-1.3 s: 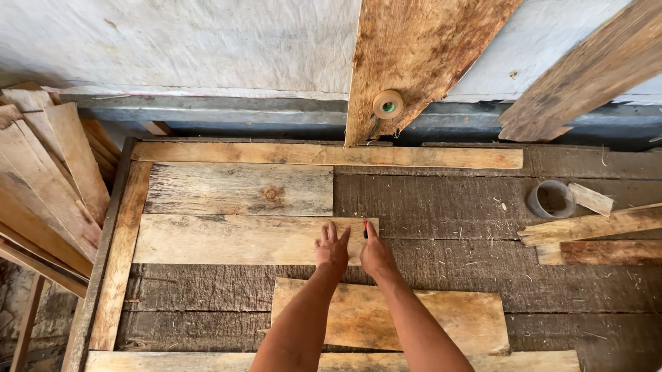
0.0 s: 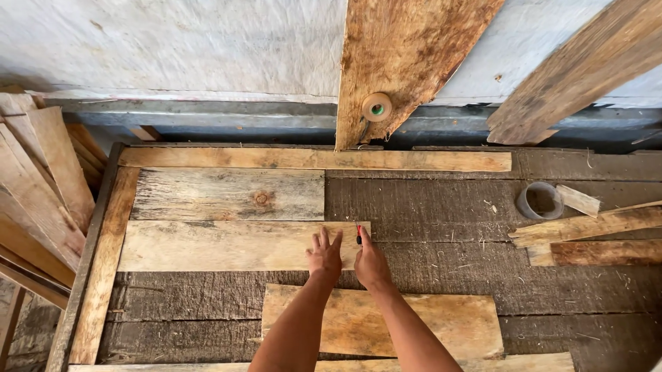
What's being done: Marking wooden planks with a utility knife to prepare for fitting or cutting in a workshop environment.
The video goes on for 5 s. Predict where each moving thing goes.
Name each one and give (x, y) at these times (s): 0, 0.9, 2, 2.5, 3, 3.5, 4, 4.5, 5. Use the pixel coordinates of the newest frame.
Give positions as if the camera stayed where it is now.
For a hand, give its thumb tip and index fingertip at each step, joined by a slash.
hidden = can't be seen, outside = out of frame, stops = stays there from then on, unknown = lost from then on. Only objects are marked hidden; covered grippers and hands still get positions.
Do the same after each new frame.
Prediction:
red and black utility knife: (359, 237) (357, 237) (366, 253) (359, 236) (358, 238) (362, 272) (360, 235) (359, 235) (359, 241)
right hand: (361, 251)/(365, 227) (358, 248)/(364, 224) (367, 266)/(372, 241) (359, 246)/(365, 224) (359, 247)/(364, 223) (365, 286)/(366, 260) (360, 247)/(366, 223) (358, 247)/(365, 222) (362, 255)/(366, 230)

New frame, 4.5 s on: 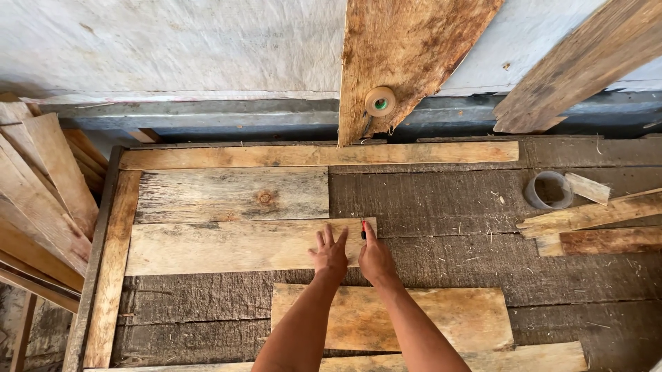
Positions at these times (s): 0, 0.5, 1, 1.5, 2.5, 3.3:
red and black utility knife: (364, 232) (364, 239) (368, 272) (366, 234) (369, 273) (367, 245)
right hand: (363, 245)/(369, 220) (368, 253)/(371, 228) (371, 281)/(373, 256) (367, 246)/(372, 222) (374, 290)/(373, 261) (369, 259)/(373, 233)

